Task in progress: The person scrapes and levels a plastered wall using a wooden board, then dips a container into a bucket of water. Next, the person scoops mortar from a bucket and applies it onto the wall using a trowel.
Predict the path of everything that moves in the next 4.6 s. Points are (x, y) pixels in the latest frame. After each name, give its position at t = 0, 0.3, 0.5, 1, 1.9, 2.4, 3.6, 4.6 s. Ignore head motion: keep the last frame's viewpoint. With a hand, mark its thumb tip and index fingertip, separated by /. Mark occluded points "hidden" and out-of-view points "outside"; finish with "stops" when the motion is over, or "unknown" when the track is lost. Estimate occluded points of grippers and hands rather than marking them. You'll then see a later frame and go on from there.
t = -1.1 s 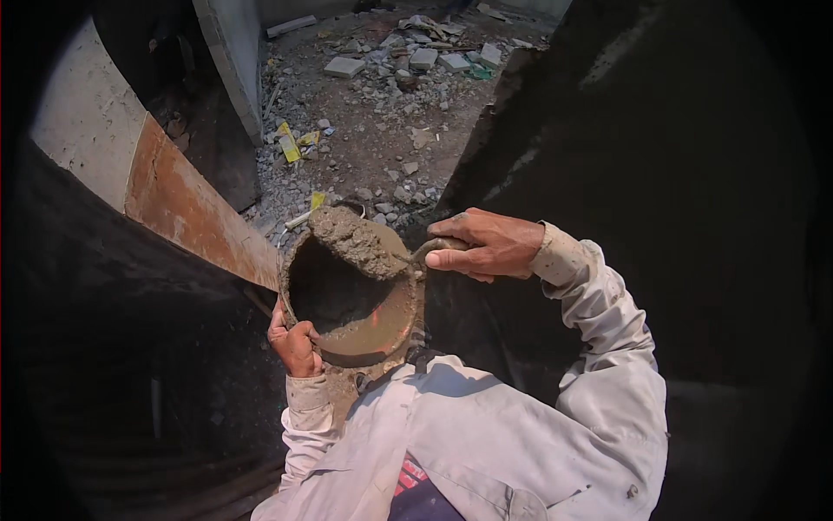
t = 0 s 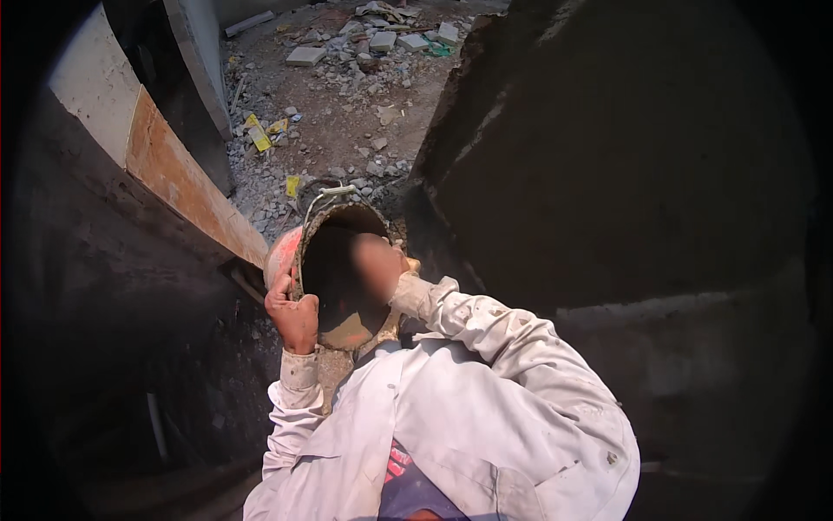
red mortar-coated bucket: (333, 275) (309, 273) (310, 261) (352, 212) (351, 218) (277, 244) (311, 194) (314, 189)
wooden-handled trowel: (404, 264) (375, 237) (376, 227) (380, 195) (389, 174) (328, 230) outside hidden
left hand: (306, 295)/(302, 277) (297, 296)/(298, 274) (324, 285)/(328, 261) (309, 245)/(289, 209) (305, 241)/(297, 209) (267, 236)/(276, 203) (267, 216)/(256, 185) (267, 209)/(267, 192)
right hand: (366, 273)/(360, 257) (348, 260)/(351, 254) (355, 294)/(358, 285) (405, 206)/(414, 192) (419, 183)/(418, 174) (318, 246)/(321, 243) outside/(507, 10) (344, 232)/(340, 219)

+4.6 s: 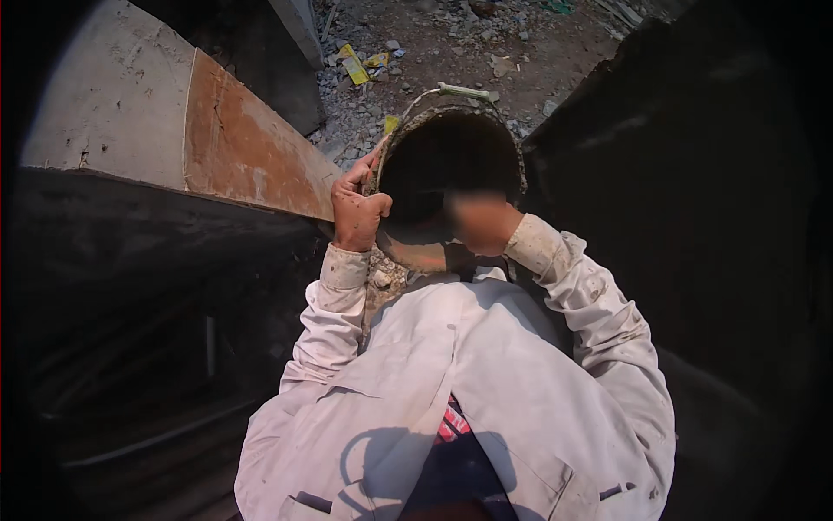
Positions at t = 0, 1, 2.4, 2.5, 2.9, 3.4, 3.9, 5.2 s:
red mortar-coated bucket: (448, 186) outside (444, 9) (444, 10) (486, 33) (500, 35) (484, 98) (435, 310)
wooden-handled trowel: hidden hidden (691, 42) (662, 51) (516, 59) (522, 78) (521, 100) (440, 314)
left hand: (386, 199)/(388, 178) (472, 8)/(468, 1) outside outside (455, 13)/outside (482, 44)/(480, 39) (445, 108)/(437, 74) (427, 339)/(421, 341)
right hand: (468, 229)/(464, 209) (492, 57)/(489, 61) (667, 64)/(679, 67) (637, 69)/(655, 70) (509, 82)/(518, 80) (506, 77)/(511, 73) (541, 126)/(549, 112) (481, 287)/(470, 276)

